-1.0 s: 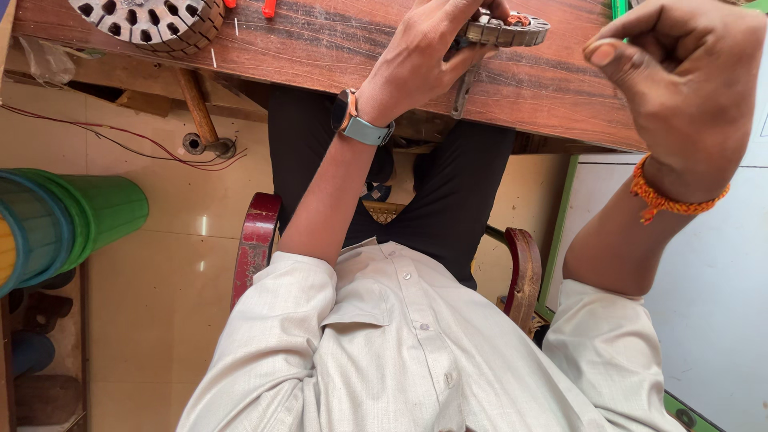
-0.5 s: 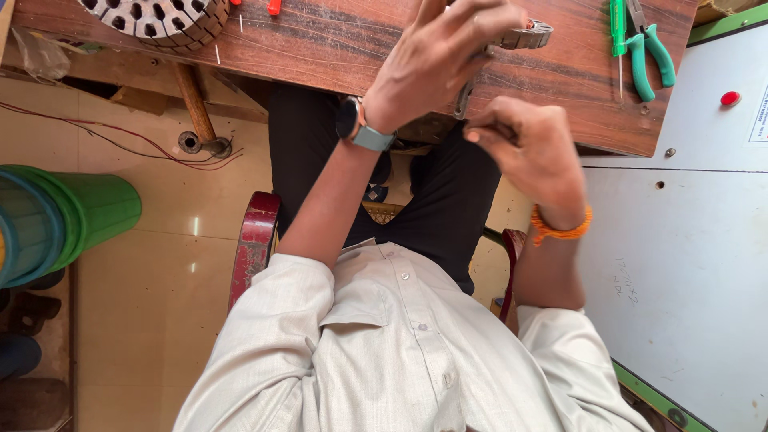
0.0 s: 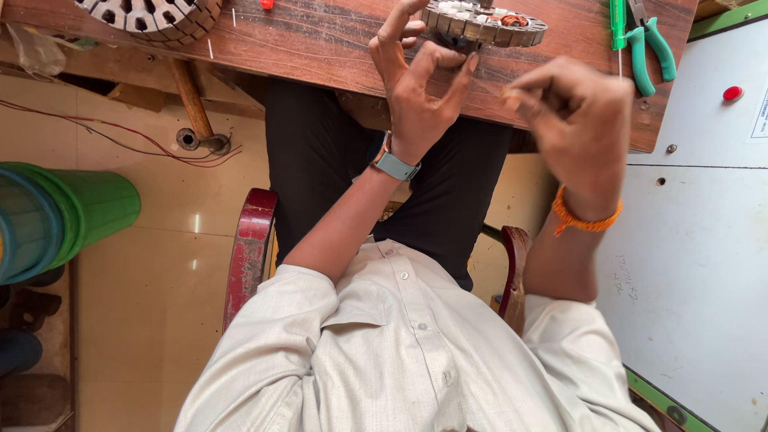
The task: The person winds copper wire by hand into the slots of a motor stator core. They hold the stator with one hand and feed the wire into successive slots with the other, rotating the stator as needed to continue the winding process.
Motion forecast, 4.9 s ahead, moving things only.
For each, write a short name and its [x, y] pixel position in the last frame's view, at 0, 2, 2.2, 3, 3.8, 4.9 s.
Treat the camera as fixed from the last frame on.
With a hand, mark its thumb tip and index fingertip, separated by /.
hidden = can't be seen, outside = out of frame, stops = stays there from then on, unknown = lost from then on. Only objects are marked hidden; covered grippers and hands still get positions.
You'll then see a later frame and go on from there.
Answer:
stator core with copper windings: [485, 24] [487, 24] [497, 31] hidden [477, 32] [490, 39]
thin copper wire: [490, 79] hidden hidden hidden [480, 87] [518, 57]
left hand: [474, 62]/[460, 65] [492, 60]/[481, 42] [490, 46]/[506, 7] unknown

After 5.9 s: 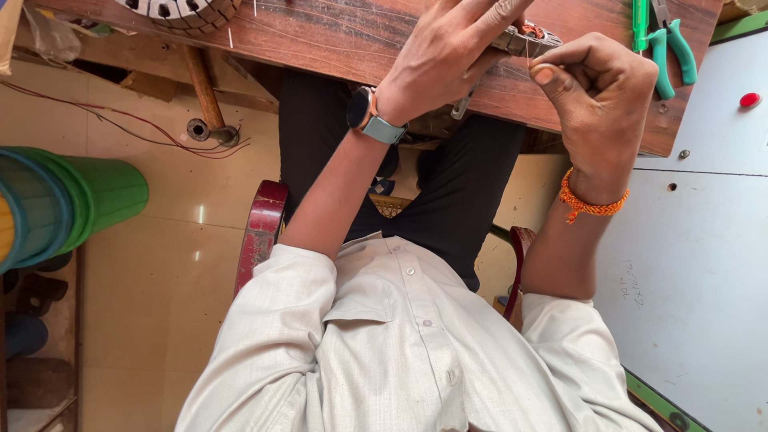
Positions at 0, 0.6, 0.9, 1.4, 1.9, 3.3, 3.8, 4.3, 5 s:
stator core with copper windings: [510, 36] [509, 36] [508, 32] [514, 10] [523, 6] outside [511, 5] [519, 12] [520, 14]
thin copper wire: [528, 55] [520, 69] [520, 55] [530, 21] [514, 31] hidden hidden hidden hidden
left hand: [499, 49]/outside [478, 41]/outside [473, 38]/outside [478, 14]/outside [493, 19]/outside [480, 29]/[476, 33] [494, 32]/[487, 33] [493, 32]/outside [501, 38]/[512, 1]
right hand: [531, 65]/[542, 64] [523, 78]/[531, 76] [524, 72]/[529, 69] [534, 41]/[537, 41] [516, 46]/[518, 43] outside/[539, 13] outside outside/[643, 4] [477, 99]/[483, 95]

